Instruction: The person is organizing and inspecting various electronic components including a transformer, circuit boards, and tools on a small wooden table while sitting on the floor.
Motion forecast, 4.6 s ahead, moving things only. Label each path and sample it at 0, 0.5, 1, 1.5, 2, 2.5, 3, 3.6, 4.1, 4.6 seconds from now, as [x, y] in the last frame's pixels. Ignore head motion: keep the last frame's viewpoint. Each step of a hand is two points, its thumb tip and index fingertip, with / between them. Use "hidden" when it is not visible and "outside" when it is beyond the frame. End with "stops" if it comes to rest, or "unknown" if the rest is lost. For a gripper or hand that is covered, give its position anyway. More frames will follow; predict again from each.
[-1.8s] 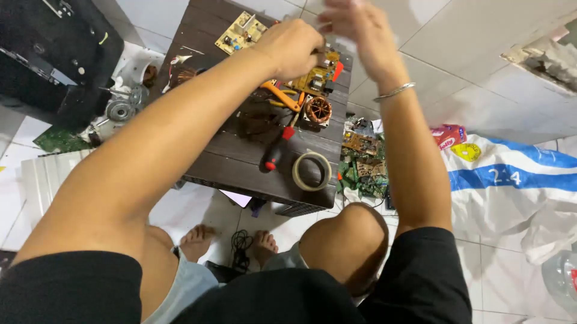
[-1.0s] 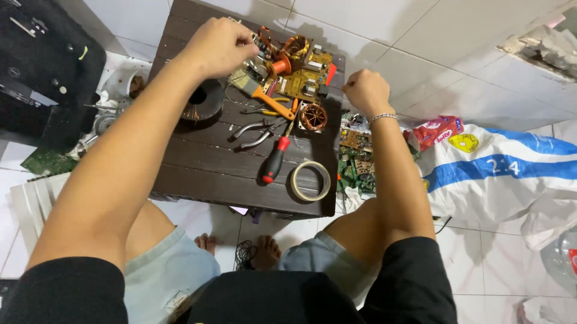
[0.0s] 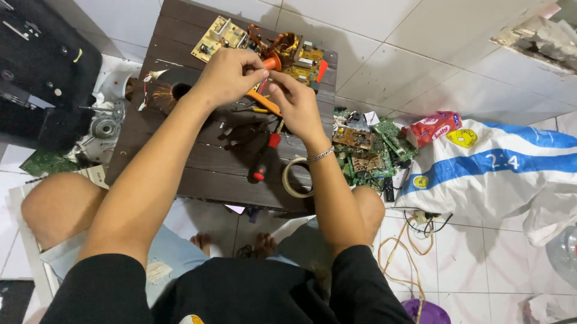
thin copper wire: [269, 74] [264, 76] [255, 67] stops
left hand: [262, 74]/[260, 75] [254, 82]/[256, 79] [251, 73]/[252, 69] [252, 73]/[253, 67] [248, 72]/[250, 68] [246, 71]/[250, 67] [251, 73]/[251, 68] [257, 75]/[255, 74] [254, 79]/[256, 77] [252, 77]/[255, 76]
right hand: [272, 89]/[270, 77] [276, 74]/[270, 72] [259, 74]/[255, 69] [255, 75]/[253, 72] [256, 75]/[253, 71] [255, 75]/[251, 70] [254, 75]/[250, 74] [261, 67]/[255, 65] [259, 74]/[264, 84] [259, 71]/[259, 71]

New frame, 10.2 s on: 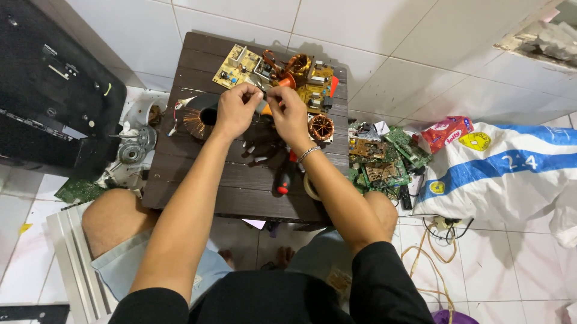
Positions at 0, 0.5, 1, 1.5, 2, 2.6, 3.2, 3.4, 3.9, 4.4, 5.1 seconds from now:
thin copper wire: [265, 94] [263, 94] [264, 95] [264, 95] [267, 94] [266, 94] [267, 93] [267, 92] [264, 94] [253, 95] [226, 104]
left hand: [260, 97]/[261, 96] [260, 96]/[261, 96] [260, 98]/[262, 97] [261, 98]/[261, 97] [264, 98]/[265, 95] [265, 99]/[264, 96] [266, 100]/[265, 98] [264, 101]/[265, 97] [260, 96]/[262, 93] [223, 98]/[225, 88] [207, 101]/[210, 98]
right hand: [269, 97]/[269, 94] [265, 97]/[266, 93] [266, 97]/[266, 93] [268, 96]/[265, 96] [271, 94]/[268, 93] [268, 92]/[268, 92] [268, 94]/[275, 94] [269, 94]/[277, 99] [268, 99]/[269, 94] [283, 101]/[278, 102] [242, 110]/[237, 108]

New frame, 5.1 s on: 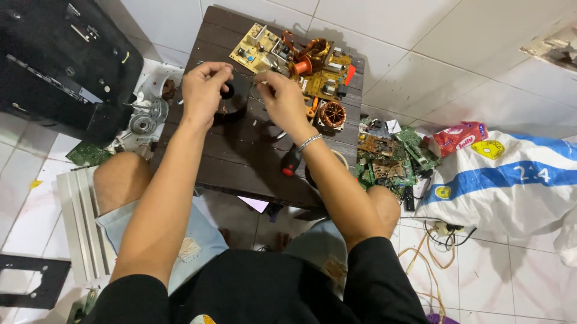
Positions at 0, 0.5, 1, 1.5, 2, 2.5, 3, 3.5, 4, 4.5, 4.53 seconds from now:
large toroidal transformer with copper windings: [227, 97] [227, 97] [227, 97] [227, 97] [224, 93] [220, 91] [225, 89] [246, 109] stops
thin copper wire: [245, 76] [234, 85] [234, 84] hidden hidden hidden hidden hidden hidden hidden hidden
left hand: [227, 71]/[230, 69] [222, 74]/[225, 73] [221, 77]/[225, 76] [213, 92]/[216, 75] [242, 119]/[231, 90] [208, 79]/[175, 56] [221, 92]/[206, 76] [259, 112]/[250, 94] [232, 102]/[230, 86] [231, 108]/[235, 104] [231, 108]/[236, 105]
right hand: [260, 84]/[255, 81] [244, 94]/[243, 91] [244, 94]/[242, 90] [248, 95]/[252, 95] [240, 92]/[247, 92] [236, 88]/[240, 85] [242, 97]/[243, 93] [262, 114]/[264, 108] [261, 118]/[260, 115] [259, 115]/[259, 119] [259, 115]/[259, 119]

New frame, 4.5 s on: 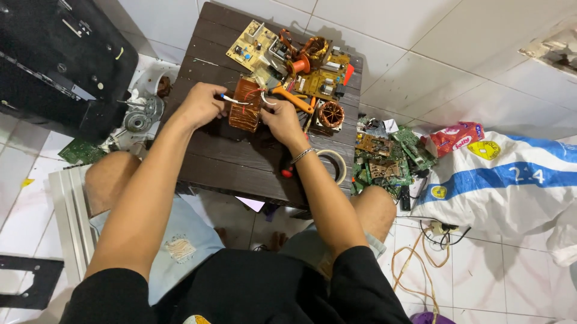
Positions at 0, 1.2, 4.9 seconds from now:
left hand: [228, 105]/[233, 101] [227, 110]/[235, 106] [92, 115]/[68, 107]
right hand: [256, 112]/[256, 116] [260, 111]/[257, 110] [253, 100]/[263, 74]

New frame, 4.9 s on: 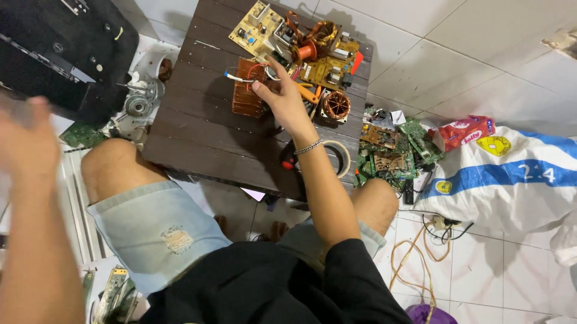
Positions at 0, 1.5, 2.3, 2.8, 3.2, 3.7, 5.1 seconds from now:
large toroidal transformer with copper windings: [250, 88] [227, 57] [224, 52] [218, 56] [219, 70] [223, 90] [214, 99]
thin copper wire: hidden [274, 115] [263, 129] [285, 97] [272, 114] [271, 117] hidden
left hand: [86, 96]/[60, 87] [199, 30]/[213, 38] [195, 29]/[213, 36] [190, 29]/[203, 38] [221, 63]/[206, 55] [231, 91]/[213, 73] [207, 93]/[207, 100]
right hand: [255, 85]/[266, 58] [263, 97]/[256, 78] [224, 103]/[225, 101] [268, 92]/[263, 91] [257, 107]/[252, 109] [258, 109]/[250, 108] [228, 110]/[228, 116]

